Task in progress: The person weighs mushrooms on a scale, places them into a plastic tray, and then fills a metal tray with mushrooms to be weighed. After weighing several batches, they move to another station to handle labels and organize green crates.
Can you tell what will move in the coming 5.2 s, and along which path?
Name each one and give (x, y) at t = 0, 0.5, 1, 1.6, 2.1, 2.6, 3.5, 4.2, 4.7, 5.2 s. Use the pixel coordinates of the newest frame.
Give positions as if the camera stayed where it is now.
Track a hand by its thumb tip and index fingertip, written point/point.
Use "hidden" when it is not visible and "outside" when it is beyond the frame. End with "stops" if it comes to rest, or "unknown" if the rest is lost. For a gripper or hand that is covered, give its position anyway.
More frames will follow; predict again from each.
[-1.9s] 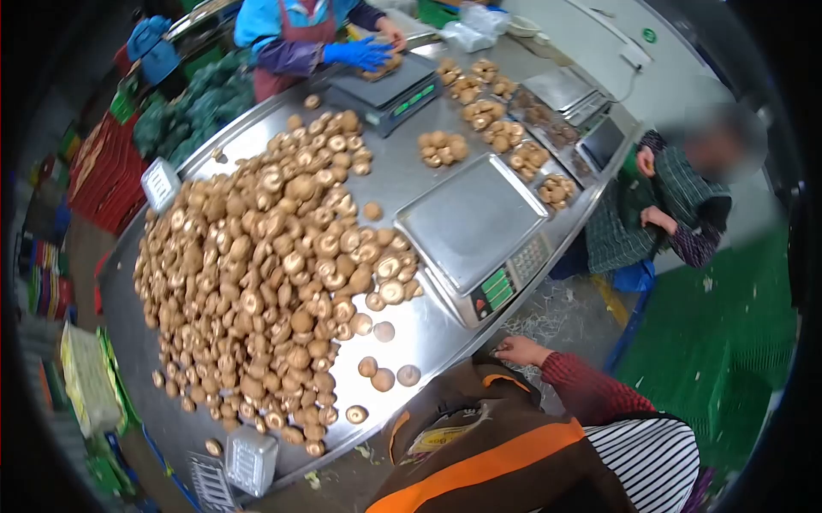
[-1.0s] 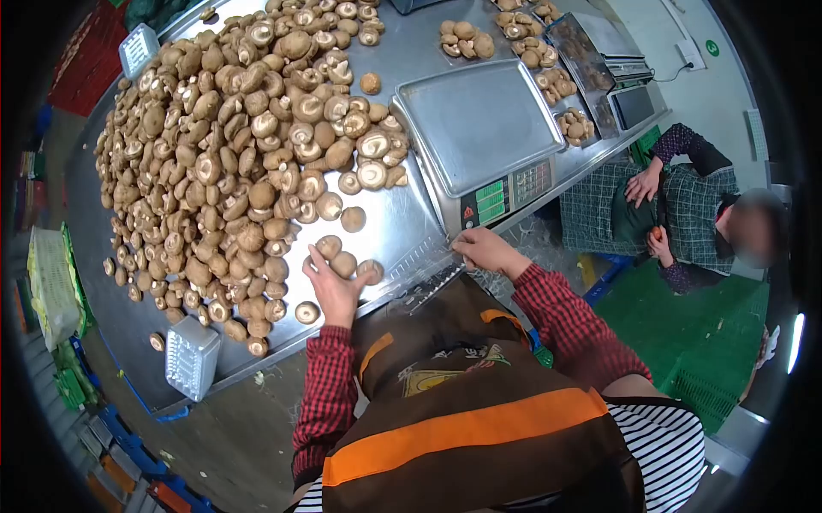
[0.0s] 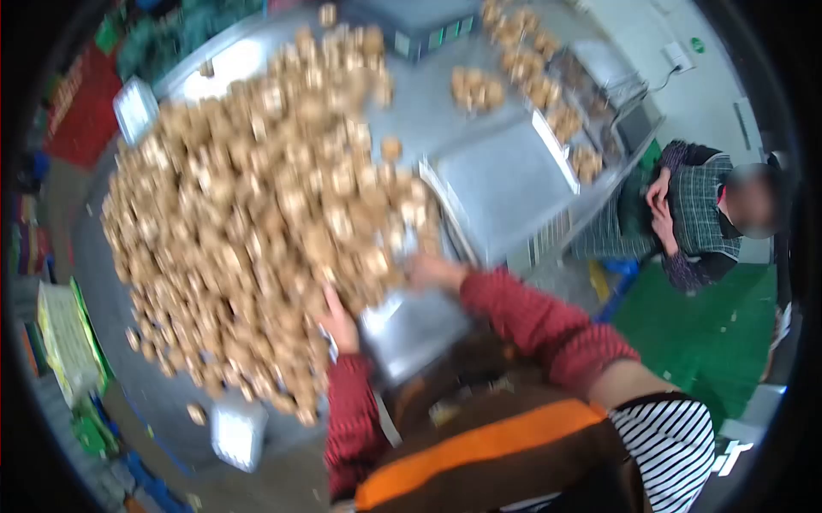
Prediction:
clear plastic tray for mushrooms: (372, 276) (390, 295) (491, 195) (518, 170) stops
large brown mushroom: hidden hidden (506, 176) (528, 155) (537, 122) stops
left hand: (326, 289)/(321, 283) (333, 295)/(339, 286) (431, 203)/(442, 196) (484, 189)/(477, 190) (484, 193)/(475, 191) (472, 206)/(465, 203) (434, 225)/(434, 223) (429, 239)/(422, 240) (429, 231)/(395, 229) (491, 199)/(484, 180)
right hand: (411, 289)/(407, 282) (426, 277)/(414, 264) (526, 180)/(511, 178) (553, 159)/(551, 154) (580, 89)/(574, 84) (615, 116)/(616, 118) (633, 154)/(630, 153) (587, 167)/(580, 164) (573, 148)/(570, 138) (546, 130)/(546, 108)

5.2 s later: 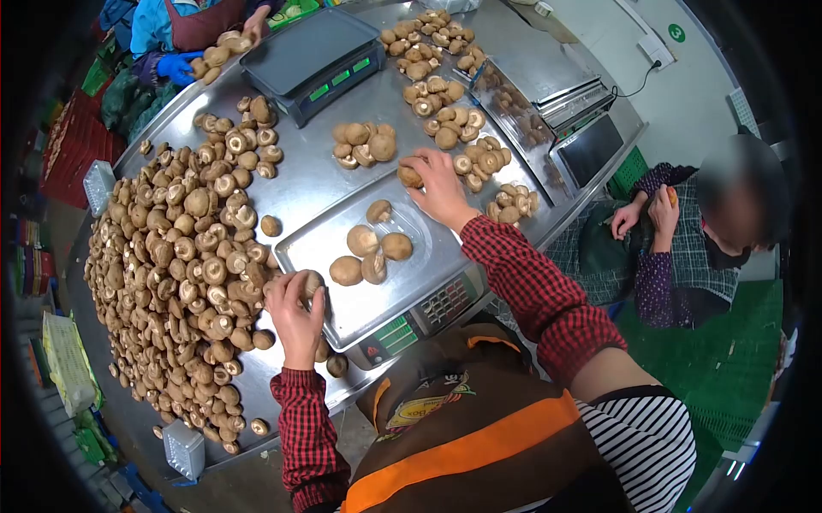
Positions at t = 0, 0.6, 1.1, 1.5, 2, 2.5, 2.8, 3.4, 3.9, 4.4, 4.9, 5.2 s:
clear plastic tray for mushrooms: (370, 250) (370, 250) (370, 250) (407, 238) (445, 150) (361, 97) (357, 101) (363, 106) stops
large brown mushroom: (411, 173) (403, 225) (397, 223) (426, 225) (473, 148) (378, 89) (375, 93) (380, 100) (380, 100) (380, 100) (380, 100) hidden
round brown mushroom: (310, 283) (351, 261) (349, 264) (378, 251) (425, 142) (343, 93) (344, 96) (340, 106) (340, 106) (340, 106) hidden hidden
brown mushroom with stem: hidden hidden hidden hidden hidden (355, 133) (355, 133) (355, 133) (357, 140) (361, 147) (381, 144) (380, 148)
small mushroom stem piece: hidden hidden hidden hidden hidden hidden hidden hidden hidden hidden (455, 122) (523, 162)
left hand: (317, 292)/(303, 274) (342, 265)/(335, 258) (333, 277)/(318, 275) (373, 259)/(354, 246) (419, 143)/(402, 132) (339, 91)/(327, 93) (342, 92)/(331, 94) (337, 133)/(331, 144) (356, 149)/(339, 138) (342, 139)/(338, 140) (378, 142)/(375, 137) (373, 151)/(366, 140)
right hand: (414, 189)/(408, 163) (414, 225)/(411, 214) (409, 217)/(414, 200) (443, 228)/(437, 221) (491, 146)/(487, 146) (384, 83)/(385, 94) (381, 87)/(385, 97) (400, 113)/(404, 113) (368, 140)/(365, 121) (370, 145)/(368, 127) (476, 124)/(466, 119) (525, 162)/(517, 156)

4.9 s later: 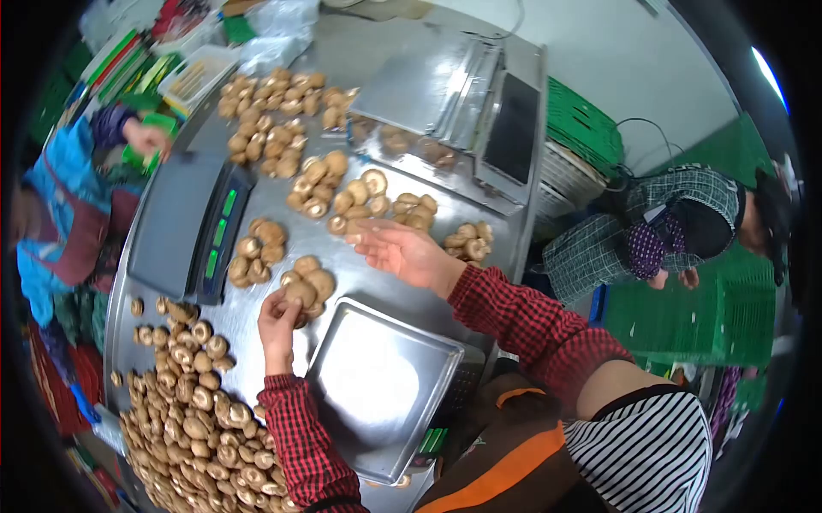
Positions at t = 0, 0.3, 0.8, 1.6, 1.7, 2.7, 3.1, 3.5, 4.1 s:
small mushroom stem piece: (353, 239) (454, 240) (606, 218) (596, 281) (598, 257) (620, 210) (617, 208) (577, 198) (506, 186)
left hand: (295, 299)/(288, 290) (297, 302)/(284, 293) (313, 261)/(293, 258) (488, 326)/(485, 322) (511, 331)/(508, 328) (623, 209)/(619, 209) (620, 206)/(617, 206) (571, 223)/(566, 230) (471, 221)/(466, 223)
right hand: (377, 227)/(363, 224) (457, 241)/(443, 237) (611, 222)/(607, 216) (600, 280)/(596, 278) (604, 257)/(600, 255) (621, 217)/(619, 213) (619, 215)/(617, 211) (573, 219)/(570, 221) (505, 179)/(500, 183)

